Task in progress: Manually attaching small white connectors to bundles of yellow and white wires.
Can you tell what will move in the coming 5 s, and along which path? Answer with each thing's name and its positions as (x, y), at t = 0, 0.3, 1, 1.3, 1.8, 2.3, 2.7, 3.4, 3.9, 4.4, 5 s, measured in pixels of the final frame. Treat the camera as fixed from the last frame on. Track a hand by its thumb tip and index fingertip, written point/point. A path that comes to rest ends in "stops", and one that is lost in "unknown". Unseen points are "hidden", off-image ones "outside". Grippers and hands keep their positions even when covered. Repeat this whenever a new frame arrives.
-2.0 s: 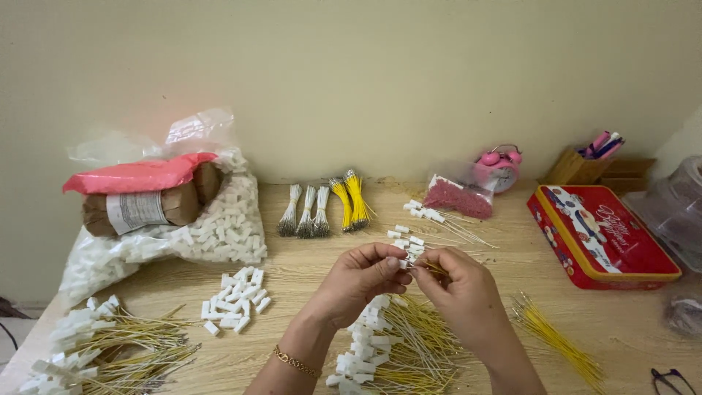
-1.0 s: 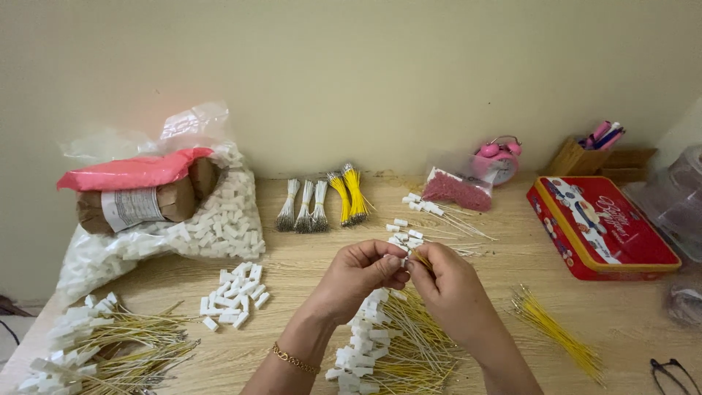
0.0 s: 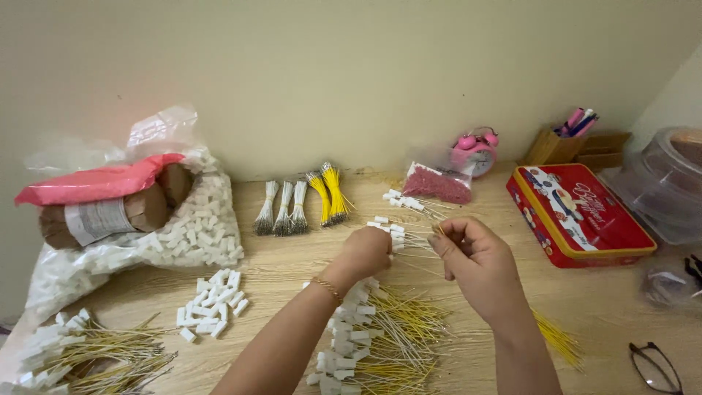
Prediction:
small bunch of yellow wires: (442, 234) (425, 243) (404, 254) (407, 255) (404, 256) (399, 255) (392, 258) (454, 234) (455, 245) (410, 258) (402, 262)
white connector with wire: hidden (371, 228) (369, 253) (365, 255) (366, 256) (363, 254) (367, 258) hidden hidden hidden hidden
white connector with wire: hidden hidden hidden hidden hidden hidden hidden hidden (374, 250) (364, 245) (357, 258)
left hand: (387, 264)/(382, 255) (366, 238)/(375, 234) (363, 251)/(371, 260) (354, 245)/(365, 250) (355, 246)/(367, 253) (349, 245)/(363, 248) (357, 250)/(367, 253) (365, 289)/(367, 288) (372, 260)/(371, 252) (359, 250)/(366, 245) (345, 252)/(354, 248)
right hand: (435, 239)/(435, 234) (408, 252)/(404, 247) (387, 262)/(384, 257) (388, 257)/(386, 260) (386, 258)/(383, 263) (385, 260)/(382, 262) (380, 263)/(380, 265) (458, 223)/(440, 224) (431, 237)/(430, 239) (390, 260)/(385, 256) (383, 269)/(380, 260)

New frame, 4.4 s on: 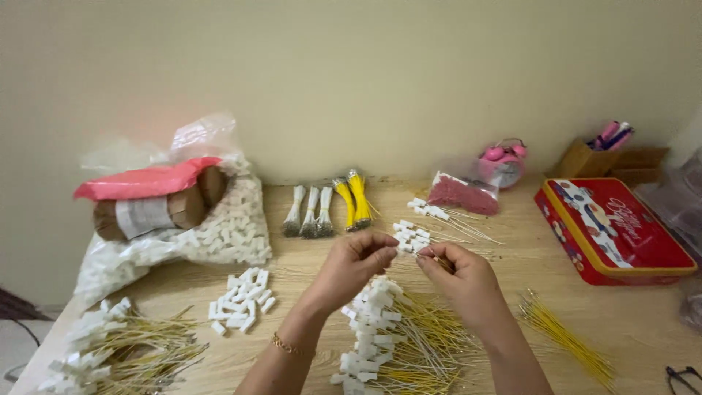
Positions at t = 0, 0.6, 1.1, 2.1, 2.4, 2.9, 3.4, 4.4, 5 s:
small bunch of yellow wires: (443, 263) (435, 267) (430, 271) (421, 269) (418, 273) (496, 236) (481, 256) (440, 271) (438, 274)
white connector with wire: (397, 248) (389, 260) (393, 261) (397, 264) (394, 268) hidden hidden hidden hidden
white connector with wire: hidden hidden hidden hidden hidden hidden (423, 240) (406, 261) (400, 262)
left hand: (392, 252)/(399, 248) (378, 254)/(386, 250) (379, 252)/(389, 250) (387, 256)/(391, 252) (385, 260)/(388, 259) (414, 256)/(414, 249) (418, 251)/(417, 245) (394, 257)/(404, 254) (386, 256)/(401, 251)
right hand: (422, 264)/(417, 261) (416, 272)/(413, 264) (414, 276)/(412, 271) (410, 273)/(410, 269) (405, 274)/(402, 276) (486, 239)/(488, 235) (462, 253)/(456, 248) (426, 274)/(424, 268) (426, 279)/(424, 273)

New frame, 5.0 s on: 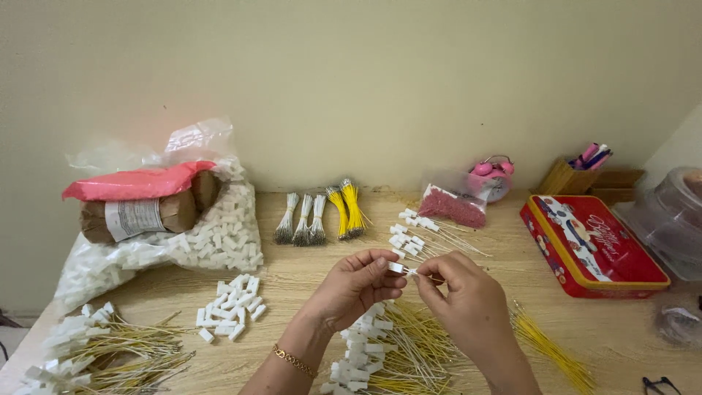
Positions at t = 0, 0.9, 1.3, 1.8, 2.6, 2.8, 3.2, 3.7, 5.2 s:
bundle of yellow wires: (547, 346) (547, 346) (530, 318) (528, 321) (533, 299) (474, 291) (429, 266) (423, 267) (460, 253)
white connector with wire: hidden hidden (423, 268) (415, 269) (412, 220) (430, 218) (387, 245) (396, 265) hidden
left hand: (383, 261)/(397, 257) (389, 275)/(396, 271) (386, 286)/(385, 277) (411, 281)/(403, 265) (407, 226)/(405, 217) (429, 228)/(435, 224) (381, 251)/(390, 247) (394, 270)/(399, 271) (382, 269)/(387, 270)
right hand: (422, 285)/(421, 278) (419, 281)/(416, 279) (542, 326)/(549, 312) (531, 332)/(536, 339) (531, 299)/(526, 305) (478, 303)/(477, 304) (427, 272)/(420, 273) (409, 274)/(407, 271) (439, 249)/(427, 263)

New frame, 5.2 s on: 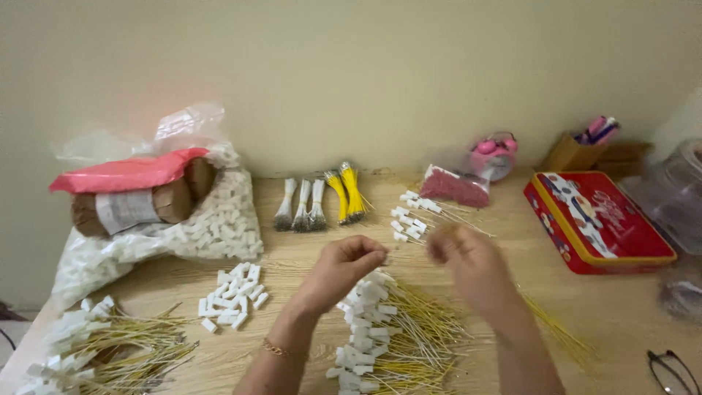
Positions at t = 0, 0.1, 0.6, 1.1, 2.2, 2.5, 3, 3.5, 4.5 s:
bundle of yellow wires: (461, 239) (496, 224) (509, 232) (435, 251) (420, 255) (424, 249) (419, 254) (426, 254) (424, 256)
white connector with wire: hidden hidden (402, 242) (394, 240) (388, 260) (393, 259) (397, 260) (384, 249) (386, 252)
left hand: (381, 257)/(387, 258) (373, 264)/(374, 264) (400, 250)/(398, 239) (389, 245)/(398, 245) (383, 249)/(388, 253) (385, 246)/(388, 249) (393, 252)/(396, 257) (376, 239)/(380, 243) (374, 241)/(380, 244)
right hand: (440, 236)/(427, 250) (488, 215)/(474, 232) (487, 234)/(486, 224) (416, 258)/(413, 254) (403, 262)/(406, 266) (409, 247)/(409, 262) (407, 257)/(409, 255) (408, 262)/(408, 257) (410, 260)/(413, 260)

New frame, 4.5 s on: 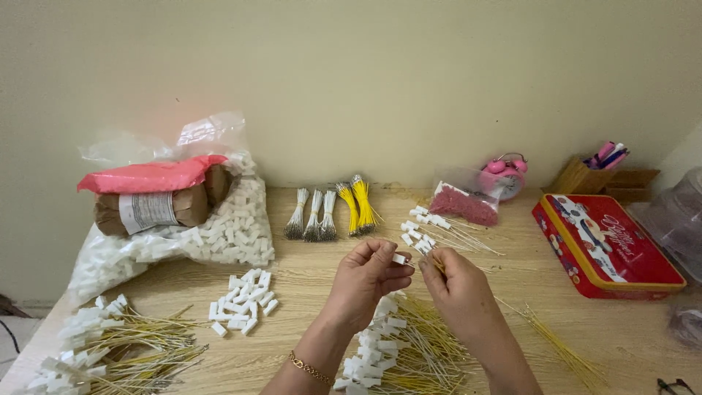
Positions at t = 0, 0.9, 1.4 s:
bundle of yellow wires: (437, 264) (424, 266) (514, 247)
left hand: (388, 247)/(393, 251) (394, 254)/(397, 259) (384, 278)/(382, 287)
right hand: (423, 268)/(425, 268) (415, 272)/(418, 270) (509, 230)/(485, 241)

